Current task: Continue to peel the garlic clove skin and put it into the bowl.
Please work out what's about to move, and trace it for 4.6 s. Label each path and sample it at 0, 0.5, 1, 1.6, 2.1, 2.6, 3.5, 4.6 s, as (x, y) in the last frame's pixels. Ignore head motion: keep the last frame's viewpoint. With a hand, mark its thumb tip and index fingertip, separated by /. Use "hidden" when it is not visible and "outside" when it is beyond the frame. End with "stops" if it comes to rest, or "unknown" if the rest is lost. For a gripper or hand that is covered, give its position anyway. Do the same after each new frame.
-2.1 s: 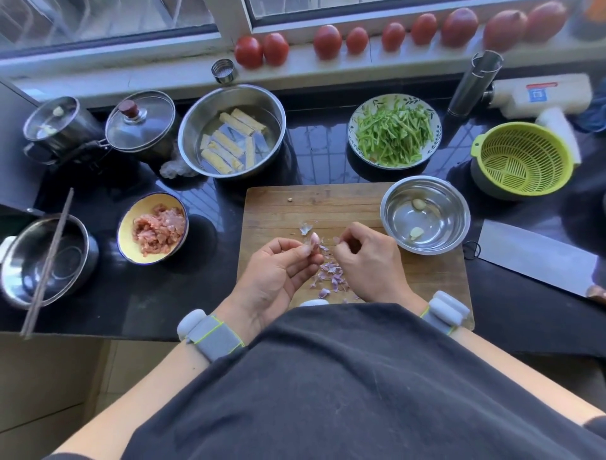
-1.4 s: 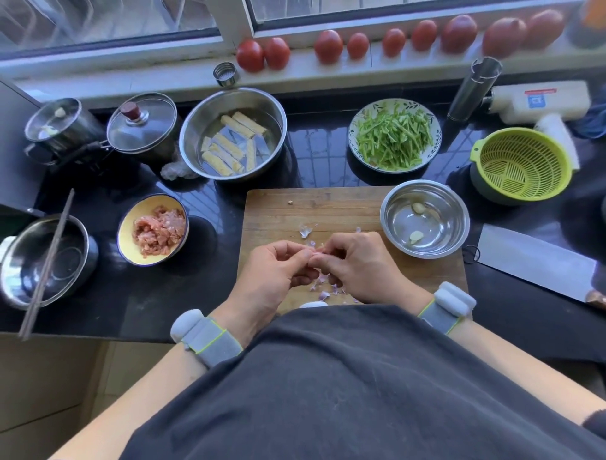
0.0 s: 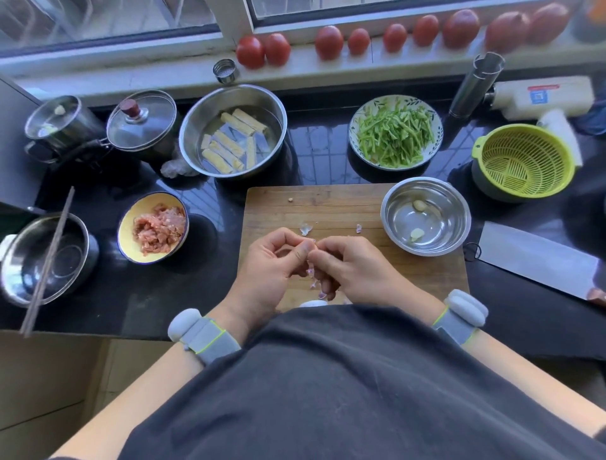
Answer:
garlic clove: (313, 244) (314, 237) (314, 230) (310, 240) (313, 241) (314, 238) (315, 242) (306, 240)
left hand: (312, 246)/(310, 252) (312, 230)/(329, 236) (307, 229)/(320, 222) (308, 244)/(311, 239) (315, 243)/(312, 240) (312, 244)/(310, 230) (312, 243)/(320, 226) (303, 247)/(308, 229)
right hand: (311, 253)/(315, 271) (312, 240)/(314, 260) (318, 229)/(328, 244) (313, 242)/(313, 238) (318, 239)/(318, 247) (326, 236)/(313, 239) (323, 235)/(321, 244) (334, 239)/(322, 238)

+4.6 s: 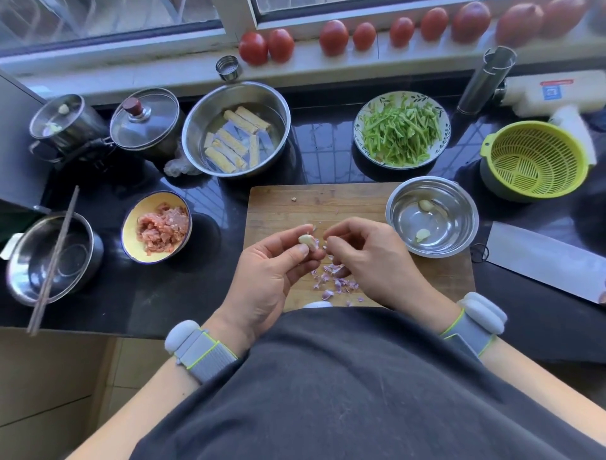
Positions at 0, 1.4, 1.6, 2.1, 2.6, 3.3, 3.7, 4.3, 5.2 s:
left hand: (306, 249)/(311, 231) (306, 248)/(311, 230) (314, 249)/(317, 234) (311, 248)/(313, 235) (309, 248)/(312, 235) (316, 256)/(308, 223) (318, 256)/(314, 245) (320, 260)/(311, 252) (323, 264)/(313, 252)
right hand: (337, 241)/(325, 240) (324, 243)/(324, 249) (319, 242)/(319, 244) (326, 243)/(328, 252) (319, 237)/(318, 245) (333, 233)/(337, 248) (332, 247)/(323, 251) (324, 250)/(321, 258) (325, 249)/(326, 253)

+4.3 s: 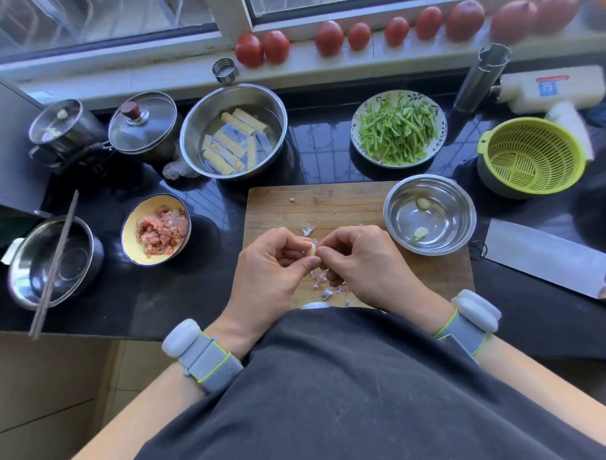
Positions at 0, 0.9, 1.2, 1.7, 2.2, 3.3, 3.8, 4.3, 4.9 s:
garlic clove: (312, 248) (313, 249) (315, 249) (311, 242) (298, 243) (309, 245) (311, 247) (315, 245) (305, 243)
left hand: (318, 260)/(308, 251) (320, 263)/(310, 252) (320, 263)/(312, 249) (314, 256)/(306, 239) (296, 249)/(304, 232) (306, 251)/(315, 233) (313, 252)/(320, 235) (311, 250)/(320, 233) (301, 247)/(304, 237)
right hand: (322, 249)/(318, 258) (321, 248)/(323, 253) (324, 248)/(329, 252) (338, 241)/(340, 249) (346, 243)/(342, 243) (318, 255)/(323, 252) (323, 245)/(318, 250) (322, 242)/(325, 248) (333, 243)/(335, 251)

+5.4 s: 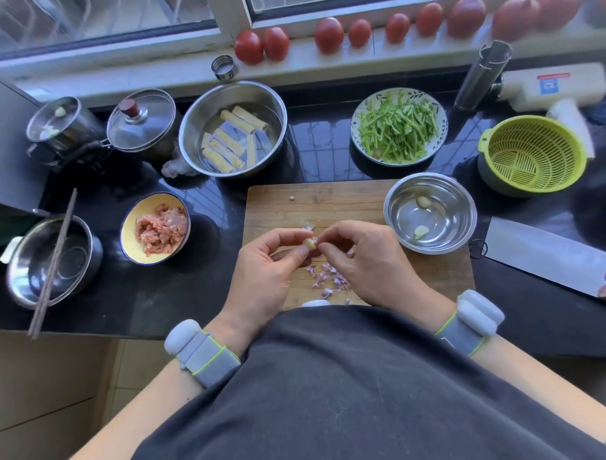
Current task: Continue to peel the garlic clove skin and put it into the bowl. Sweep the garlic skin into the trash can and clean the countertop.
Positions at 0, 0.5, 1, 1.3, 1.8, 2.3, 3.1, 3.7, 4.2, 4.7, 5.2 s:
garlic clove: (310, 244) (316, 249) (318, 252) (314, 250) (307, 242) (289, 245) hidden hidden hidden hidden hidden
left hand: (309, 247)/(311, 238) (314, 252)/(317, 240) (315, 251)/(318, 241) (310, 252)/(315, 243) (302, 245)/(305, 236) (287, 242)/(298, 240) (342, 219)/(343, 239) (278, 268)/(294, 267) (249, 289)/(266, 261) (163, 370)/(196, 332) (340, 264)/(337, 251)
right hand: (323, 245)/(319, 246) (321, 250)/(321, 253) (327, 251)/(327, 255) (326, 251)/(325, 257) (336, 247)/(337, 253) (355, 249)/(344, 247) (423, 218)/(419, 218) (435, 215)/(433, 210) (377, 284)/(369, 271) (324, 362)/(323, 332) (450, 239)/(437, 259)

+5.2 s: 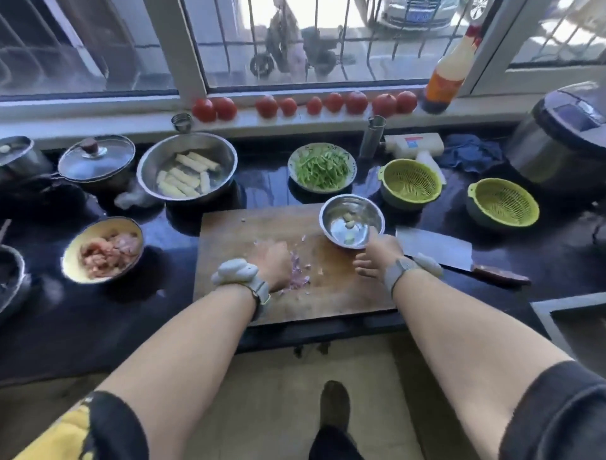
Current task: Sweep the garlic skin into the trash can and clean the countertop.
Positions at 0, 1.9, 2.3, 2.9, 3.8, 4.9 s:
small steel bowl: (351, 221) (344, 306) (362, 234) (340, 220) hidden hidden
wooden cutting board: (295, 261) (265, 306) (254, 320) (259, 366) outside outside
pile of purple garlic skins: (296, 273) (255, 327) (246, 336) (243, 391) outside outside
left hand: (288, 260)/(285, 253) (234, 357)/(242, 359) (207, 393)/(228, 394) outside outside outside
right hand: (368, 231)/(361, 248) (380, 318)/(383, 323) (391, 249)/(387, 249) (367, 233)/(362, 237) outside outside

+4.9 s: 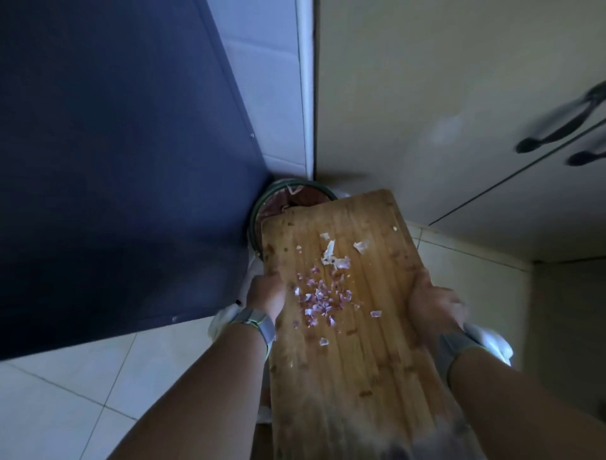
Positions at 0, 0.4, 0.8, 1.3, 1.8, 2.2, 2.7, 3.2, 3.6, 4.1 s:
wooden cutting board: (350, 327) (345, 316) (343, 304) (338, 302) (345, 307) (347, 297) (357, 303) (352, 296) (359, 303) (364, 309)
pile of purple garlic skins: (323, 294) (329, 236) (323, 295) (319, 286) (328, 269) (313, 254) hidden hidden hidden hidden
left hand: (269, 277)/(270, 284) (358, 296)/(366, 259) (350, 264)/(351, 232) (345, 246)/(340, 218) (321, 263)/(324, 235) (358, 305)/(378, 283) (314, 231)/(322, 214) (358, 273)/(368, 247) (312, 231)/(305, 212) (309, 254)/(311, 230)
right hand: (424, 272)/(444, 301) (407, 269)/(413, 286) (410, 266)/(415, 287) (412, 263)/(416, 298) (421, 263)/(428, 299) (418, 257)/(426, 280) (431, 258)/(436, 300) (433, 266)/(436, 308) (449, 284)/(448, 330) (456, 303)/(458, 350)

